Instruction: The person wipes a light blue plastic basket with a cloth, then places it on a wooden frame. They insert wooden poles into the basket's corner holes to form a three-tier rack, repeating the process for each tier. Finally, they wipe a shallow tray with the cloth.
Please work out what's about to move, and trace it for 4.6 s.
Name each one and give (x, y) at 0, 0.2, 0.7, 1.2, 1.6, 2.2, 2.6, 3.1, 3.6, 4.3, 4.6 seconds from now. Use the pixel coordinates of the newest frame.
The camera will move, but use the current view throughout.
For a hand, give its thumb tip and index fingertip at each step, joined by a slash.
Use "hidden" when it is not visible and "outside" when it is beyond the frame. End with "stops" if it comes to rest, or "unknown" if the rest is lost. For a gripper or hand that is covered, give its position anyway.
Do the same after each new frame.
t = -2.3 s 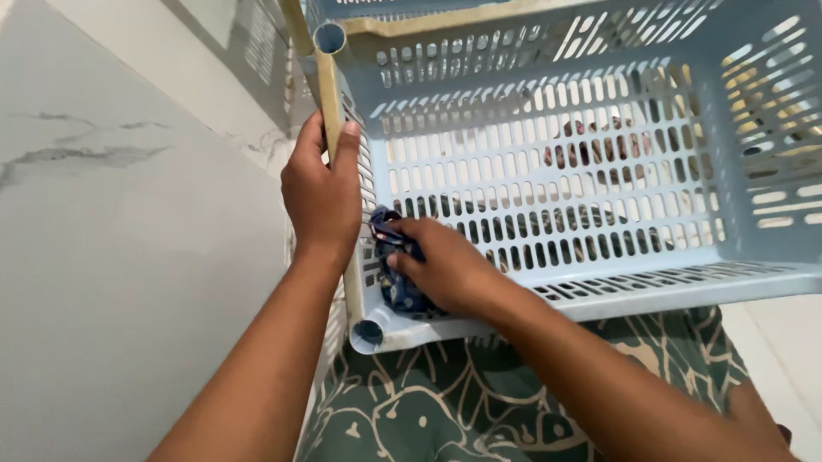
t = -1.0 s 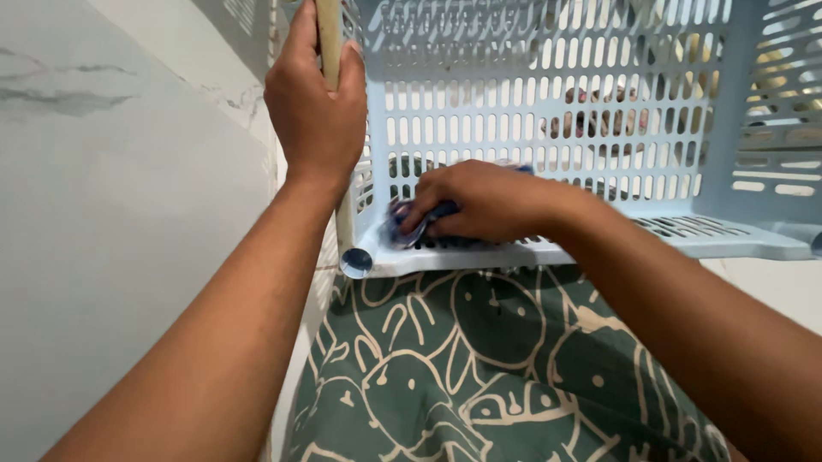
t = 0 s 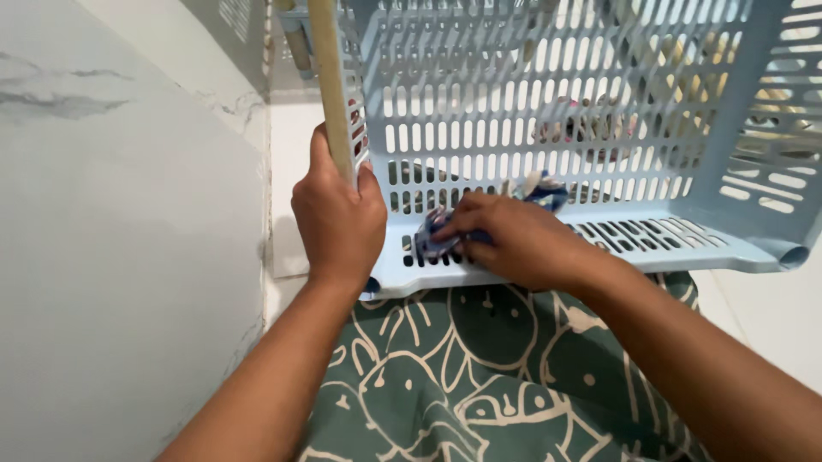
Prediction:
light blue slotted plastic basket: (546, 128) (550, 127) (554, 129) (553, 129) (550, 125) (551, 125) (549, 130) (502, 119) (493, 113) (501, 105) (489, 93)
dark blue patterned cloth: (482, 218) (507, 210) (535, 215) (575, 216) (596, 222) (634, 221) (644, 237) (609, 239) (563, 239) (638, 184) (626, 174)
left hand: (364, 166)/(343, 121) (364, 166)/(344, 120) (362, 161)/(346, 114) (357, 153)/(341, 106) (355, 149)/(337, 102) (354, 145)/(337, 95) (352, 143)/(340, 90) (285, 104)/(257, 51) (320, 191)/(254, 172) (413, 191)/(340, 113) (476, 271)/(519, 226)
right hand: (461, 254)/(431, 240) (455, 238)/(437, 226) (495, 229)/(475, 219) (519, 227)/(513, 209) (576, 226)/(586, 206) (614, 234)/(619, 215) (629, 257)/(633, 238) (593, 254)/(594, 240) (552, 256)/(546, 240) (611, 243)/(602, 237) (607, 228)/(590, 217)

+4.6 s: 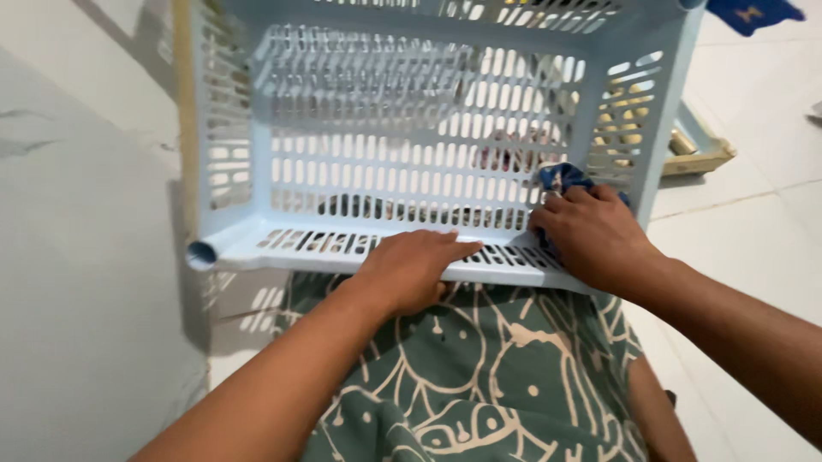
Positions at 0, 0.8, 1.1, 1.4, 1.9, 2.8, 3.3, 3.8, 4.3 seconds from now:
light blue slotted plastic basket: (430, 128) (434, 130) (433, 130) (441, 135) (430, 159) (417, 213) (427, 210) (420, 212) (434, 219)
dark blue patterned cloth: (565, 186) (588, 127) (595, 139) (591, 150) (566, 169) (514, 164) (508, 157) (485, 161) (449, 141)
left hand: (445, 295)/(479, 246) (437, 275)/(479, 249) (438, 274)/(481, 247) (439, 276)/(484, 251) (460, 298)/(504, 275) (523, 299)/(507, 257) (449, 319)/(494, 300) (457, 333)/(492, 307) (453, 336)/(494, 314)
right hand: (559, 237)/(542, 229) (595, 185)/(595, 182) (617, 192)/(605, 184) (593, 200)/(584, 189) (583, 203)/(563, 191) (517, 183)/(529, 142) (520, 169)/(520, 149) (494, 181)/(486, 147) (455, 162)/(456, 130)

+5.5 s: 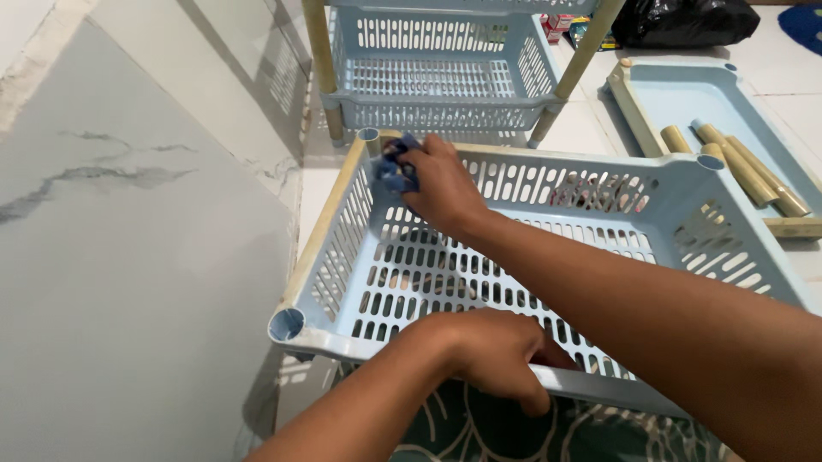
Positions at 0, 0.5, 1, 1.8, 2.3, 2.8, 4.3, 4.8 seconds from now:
light blue slotted plastic basket: (514, 269) (514, 268) (522, 267) (546, 226) (558, 229) (565, 238) (571, 231) (572, 227)
dark blue patterned cloth: (396, 167) (482, 207) (480, 197) (488, 250) (415, 230) (493, 281) (577, 283) (545, 303)
left hand: (530, 408)/(574, 377) (536, 407)/(573, 387) (586, 408)/(595, 384) (364, 186)/(348, 183) (383, 197)/(366, 193) (378, 201)/(362, 195) (382, 195)/(365, 187) (380, 191)/(365, 183)
right hand: (409, 197)/(404, 161) (516, 208)/(506, 204) (496, 206)/(491, 184) (481, 271)/(485, 183) (433, 234)/(404, 196) (512, 267)/(480, 253) (591, 254)/(544, 245) (601, 310)/(550, 306)

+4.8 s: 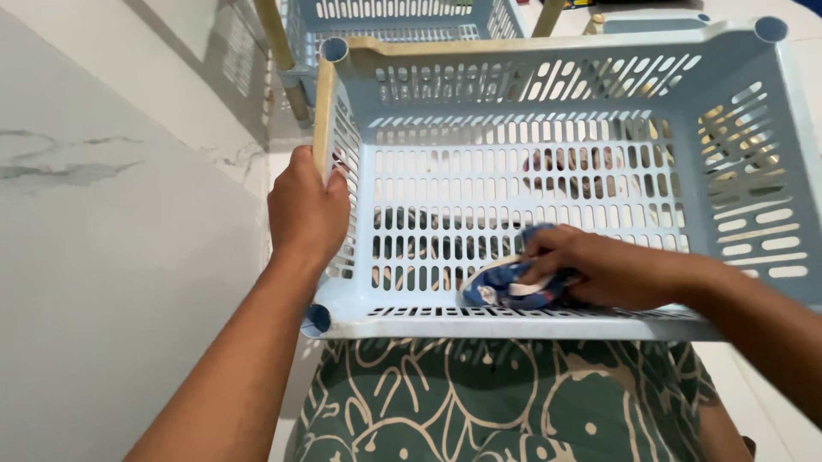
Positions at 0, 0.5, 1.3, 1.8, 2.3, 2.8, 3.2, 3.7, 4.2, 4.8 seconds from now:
light blue slotted plastic basket: (539, 199) (534, 196) (529, 200) (532, 199) (519, 185) (614, 159) (685, 131) (667, 114) (693, 88) (757, 47)
dark blue patterned cloth: (514, 276) (565, 217) (610, 241) (547, 266) (820, 51) hidden hidden hidden hidden hidden
left hand: (338, 172)/(321, 164) (336, 174)/(319, 164) (340, 172)/(323, 160) (341, 164)/(328, 157) (345, 142)/(329, 145) (475, 88)/(445, 88) (564, 70)/(532, 66) (567, 36)/(549, 36) (605, 2)/outside outside
right hand: (567, 281)/(519, 279) (595, 223)/(565, 209) (641, 252)/(642, 216) (556, 259)/(540, 230) outside (787, 168)/(790, 173) (802, 167)/(814, 176) outside outside/(821, 183) outside

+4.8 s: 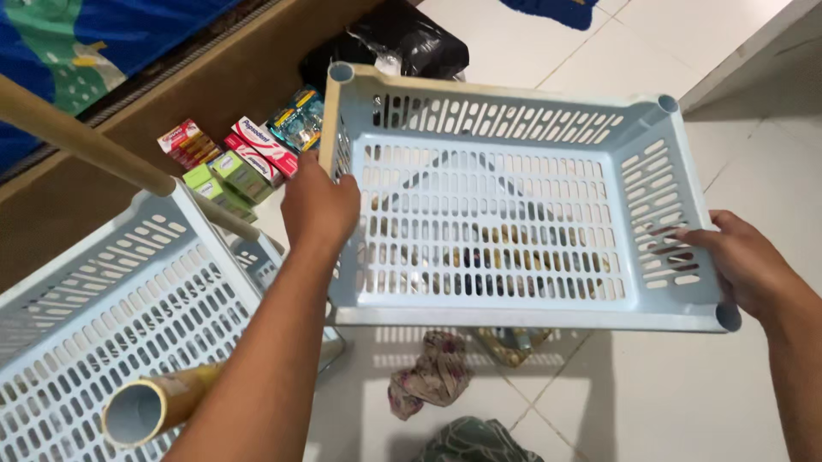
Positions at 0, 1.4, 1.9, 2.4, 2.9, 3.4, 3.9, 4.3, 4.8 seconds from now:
light blue slotted plastic basket: (501, 212) (141, 134) outside outside outside outside outside outside outside
left hand: (346, 181)/(322, 160) outside outside outside outside outside outside outside outside
right hand: (687, 233)/(689, 227) outside outside/(208, 25) (94, 77)/(136, 84) (139, 137)/(142, 113) (134, 122)/(130, 98) (151, 146)/(165, 124) (142, 157)/(176, 140) (261, 198)/(220, 212)

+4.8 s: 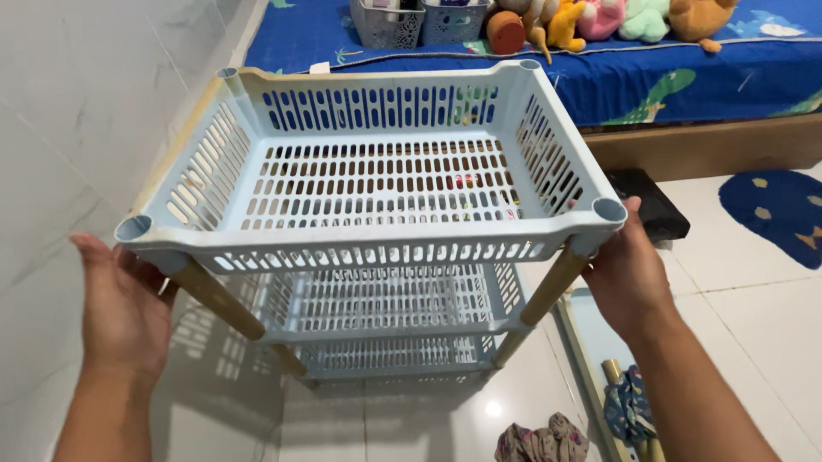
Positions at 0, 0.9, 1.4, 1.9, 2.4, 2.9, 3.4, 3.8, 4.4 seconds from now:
light blue slotted plastic basket: (379, 173) (382, 164) (382, 167) (384, 170) (382, 172) (384, 169) (387, 154) (393, 154) (427, 165)
left hand: (70, 239)/(157, 214) (186, 237)/(159, 209) (112, 211)/(152, 200) (142, 212)/(170, 202) (146, 215)/(185, 210) (134, 150)/(96, 157) (214, 121)/(158, 98) (170, 168)/(117, 168) (403, 187)/(312, 180)
right hand: (635, 202)/(576, 204) (594, 216)/(599, 209) (596, 212)/(603, 204) (587, 214)/(605, 208) (636, 189)/(582, 188) (643, 105)/(639, 135) (587, 113)/(636, 95) (595, 135)/(583, 159) (615, 182)/(590, 184)

